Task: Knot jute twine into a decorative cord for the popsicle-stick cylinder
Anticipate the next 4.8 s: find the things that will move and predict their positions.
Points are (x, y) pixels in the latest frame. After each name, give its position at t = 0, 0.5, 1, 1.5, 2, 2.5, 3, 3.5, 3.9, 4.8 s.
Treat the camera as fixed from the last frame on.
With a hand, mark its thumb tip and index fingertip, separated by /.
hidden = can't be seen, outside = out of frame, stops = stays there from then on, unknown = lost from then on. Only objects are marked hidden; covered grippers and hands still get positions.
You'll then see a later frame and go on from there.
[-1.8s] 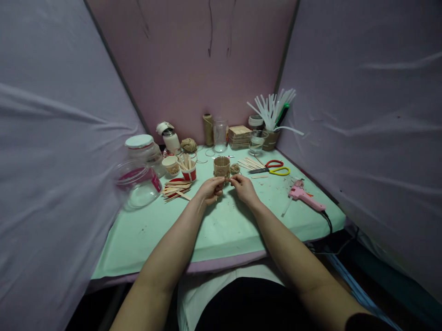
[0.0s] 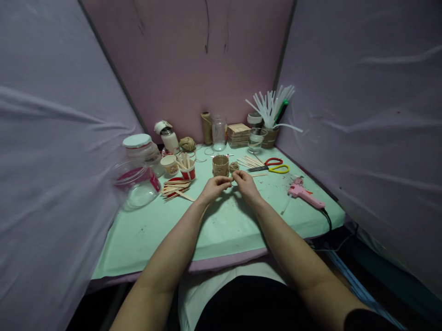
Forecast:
knotted jute twine cord: (231, 179) (233, 181) (233, 184) (232, 178) (228, 179) (222, 179) (218, 180) (217, 180) (226, 178) (230, 176)
left hand: (234, 185)/(233, 181) (235, 190)/(235, 179) (235, 189)/(233, 186) (233, 179)/(233, 179) (230, 178)/(229, 175) (222, 172)/(222, 172) (219, 171)/(217, 173) (215, 170)/(216, 171) (226, 175)/(226, 174) (228, 178)/(230, 177)
right hand: (232, 173)/(233, 177) (234, 172)/(234, 174) (231, 176)/(233, 180) (233, 171)/(234, 175) (228, 178)/(228, 178) (223, 183)/(224, 184) (222, 187)/(221, 188) (222, 187)/(224, 191) (229, 179)/(229, 173) (234, 174)/(231, 176)

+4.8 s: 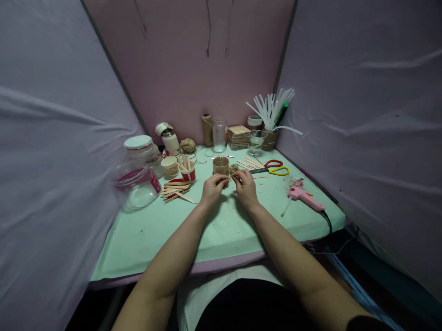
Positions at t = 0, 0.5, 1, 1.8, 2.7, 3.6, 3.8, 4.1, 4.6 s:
knotted jute twine cord: (230, 178) (232, 179) (225, 185) (217, 187) (225, 181) (228, 178) stops
left hand: (228, 180)/(231, 179) (230, 181)/(232, 182) (218, 171)/(218, 174) (216, 172)/(213, 176) (225, 178)/(225, 181) (227, 180)/(229, 180) stops
right hand: (234, 176)/(231, 177) (235, 176)/(233, 178) (238, 173)/(236, 174) (221, 189)/(224, 197) (228, 182)/(227, 177) (231, 179)/(229, 180) (232, 179)/(231, 181) stops

